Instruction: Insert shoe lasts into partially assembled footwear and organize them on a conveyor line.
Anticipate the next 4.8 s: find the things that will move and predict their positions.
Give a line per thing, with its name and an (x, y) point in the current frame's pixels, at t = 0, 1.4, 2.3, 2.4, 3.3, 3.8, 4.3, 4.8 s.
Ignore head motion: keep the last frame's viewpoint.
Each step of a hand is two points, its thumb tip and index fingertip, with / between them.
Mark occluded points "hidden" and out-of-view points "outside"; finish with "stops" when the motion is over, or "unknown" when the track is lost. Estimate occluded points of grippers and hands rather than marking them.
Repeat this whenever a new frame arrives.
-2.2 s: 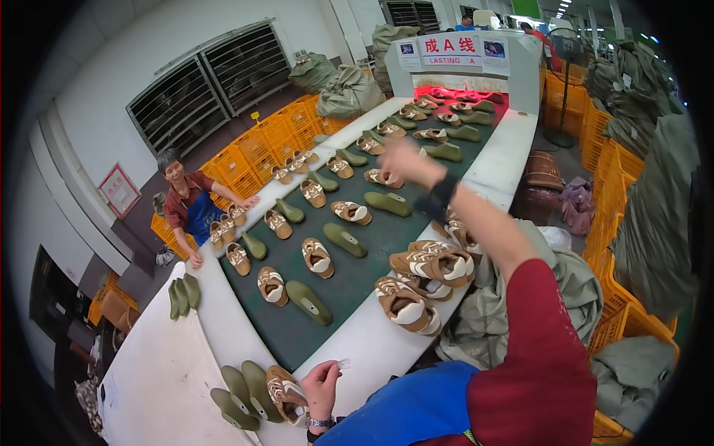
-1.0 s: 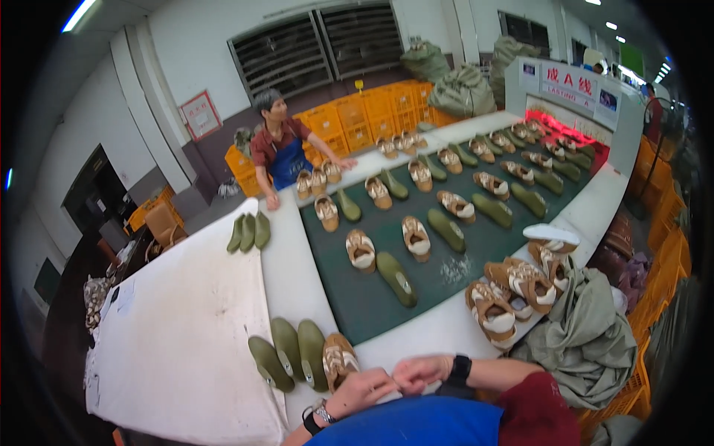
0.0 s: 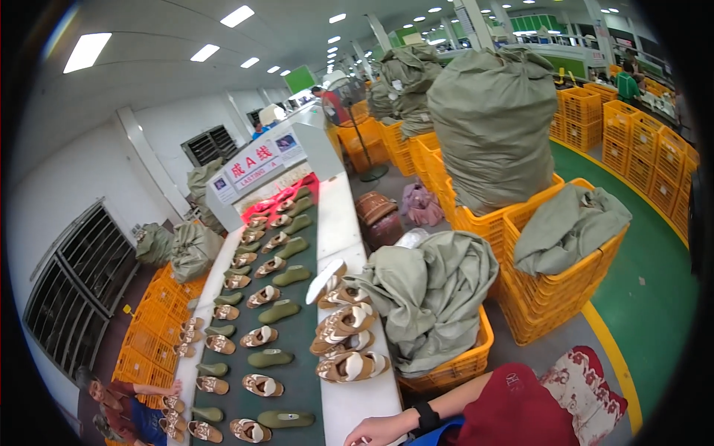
right hand: outside outside (370, 412)/(369, 416) (373, 412)/(372, 417) (372, 415)/(371, 420) (355, 424)/(354, 428) (262, 427)/(255, 424) (265, 438)/(259, 432)

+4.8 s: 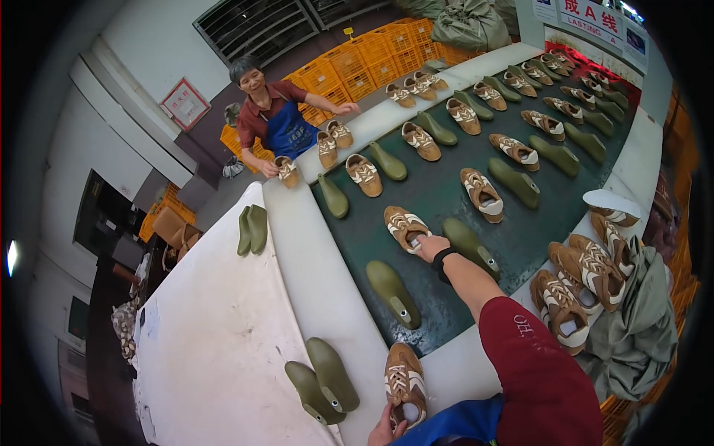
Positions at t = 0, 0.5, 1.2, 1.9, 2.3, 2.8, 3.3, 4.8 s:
brown and white sneaker: (405, 386) (398, 378) (403, 379) (404, 377) (403, 379) (401, 376) (410, 353) (364, 264)
brown and white sneaker: (407, 230) (419, 217) stops
left hand: (406, 423)/(387, 408) (411, 428)/(395, 410) (413, 424)/(402, 410) (415, 429)/(405, 414) (416, 431)/(409, 415) (420, 428)/(410, 416) (428, 408)/(416, 404) (317, 427)/(298, 425)
right hand: (418, 253)/(418, 241) outside unknown

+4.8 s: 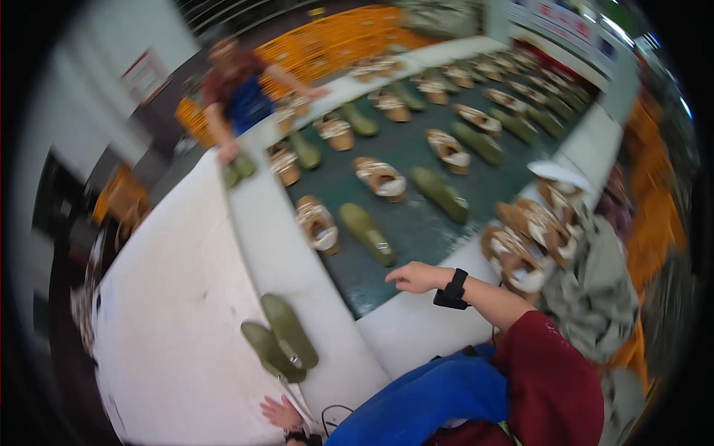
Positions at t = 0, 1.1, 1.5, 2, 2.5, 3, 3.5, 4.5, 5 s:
brown and white sneaker: (513, 258) (441, 301) (417, 320) (413, 325) (410, 325) (404, 328) (391, 334) (396, 339) (396, 339)
brown and white sneaker: hidden (439, 312) (416, 329) (413, 335) (410, 338) (405, 339) (396, 348) (430, 351) (430, 351)
brown and white sneaker: (537, 248) (537, 248) (485, 255) (437, 311) stops
brown and white sneaker: (537, 230) (537, 230) (506, 245) (515, 241) (516, 278) stops
brown and white sneaker: hidden (583, 244) (583, 244) (583, 244) (538, 235) (504, 279) stops
brown and white sneaker: (561, 204) (561, 204) (561, 204) (561, 204) (561, 204) (551, 201) (518, 248) stops
brown and white sneaker: (560, 177) (560, 177) (560, 177) (560, 177) (560, 177) (560, 177) (547, 176) (519, 197) (466, 290)
left hand: (284, 401)/(265, 401) (421, 297)/(425, 290) (394, 320)/(392, 310) (391, 325)/(388, 317) (388, 327)/(388, 320) (383, 333)/(385, 327) (372, 343)/(377, 338) (432, 329)/(391, 305) (447, 308)/(443, 291)
right hand: (397, 283)/(386, 278) (514, 275)/(518, 250) (501, 293)/(501, 288) (501, 273)/(503, 266) (517, 257)/(517, 257) (540, 219)/(537, 213) (565, 176)/(566, 166) (537, 245)/(540, 210) (516, 254)/(509, 222)

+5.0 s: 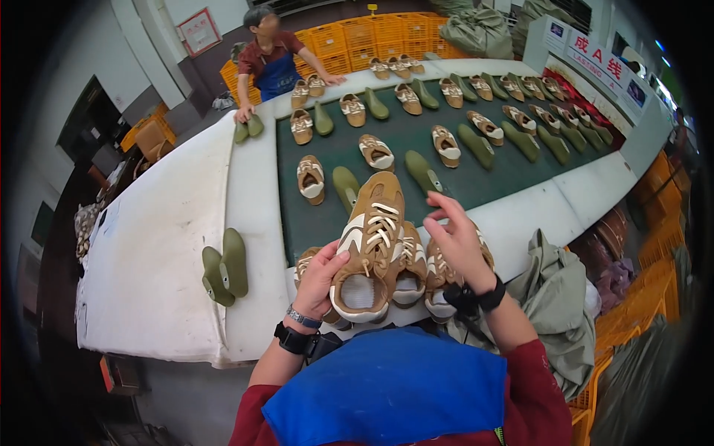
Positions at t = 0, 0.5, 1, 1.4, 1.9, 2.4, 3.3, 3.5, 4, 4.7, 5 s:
green shoe last: (234, 261) (234, 261) (234, 261) (234, 261) (234, 261) (234, 261) (278, 216) (302, 219) stops
green shoe last: (216, 275) (216, 275) (216, 275) (216, 275) (216, 275) (215, 279) (217, 276) (217, 277) (221, 276) (228, 289) (228, 289)
brown and white sneaker: (308, 268) (308, 268) (308, 268) (308, 268) (308, 268) (308, 268) (308, 268) (308, 268) (308, 268) (273, 287) (243, 308)
brown and white sneaker: (369, 245) (413, 232) (565, 185) (542, 213) (535, 212) stops
left hand: (346, 254)/(353, 241) (394, 266)/(394, 250) (359, 268)/(362, 248) (313, 285)/(314, 273) (256, 311)/(250, 301) (214, 288)/(204, 275) (225, 286)/(223, 280) (225, 287)/(223, 282) (222, 284)/(221, 277) (211, 268)/(213, 247) (202, 265)/(208, 268)
right hand: (424, 227)/(429, 198) (422, 287)/(439, 227) (551, 211)/(553, 207) (550, 232)/(551, 224) (426, 324)/(418, 313) (295, 354)/(288, 343) (274, 230)/(281, 220) (300, 235)/(304, 220) (243, 284)/(243, 274) (305, 300)/(291, 293) (270, 308)/(262, 307)

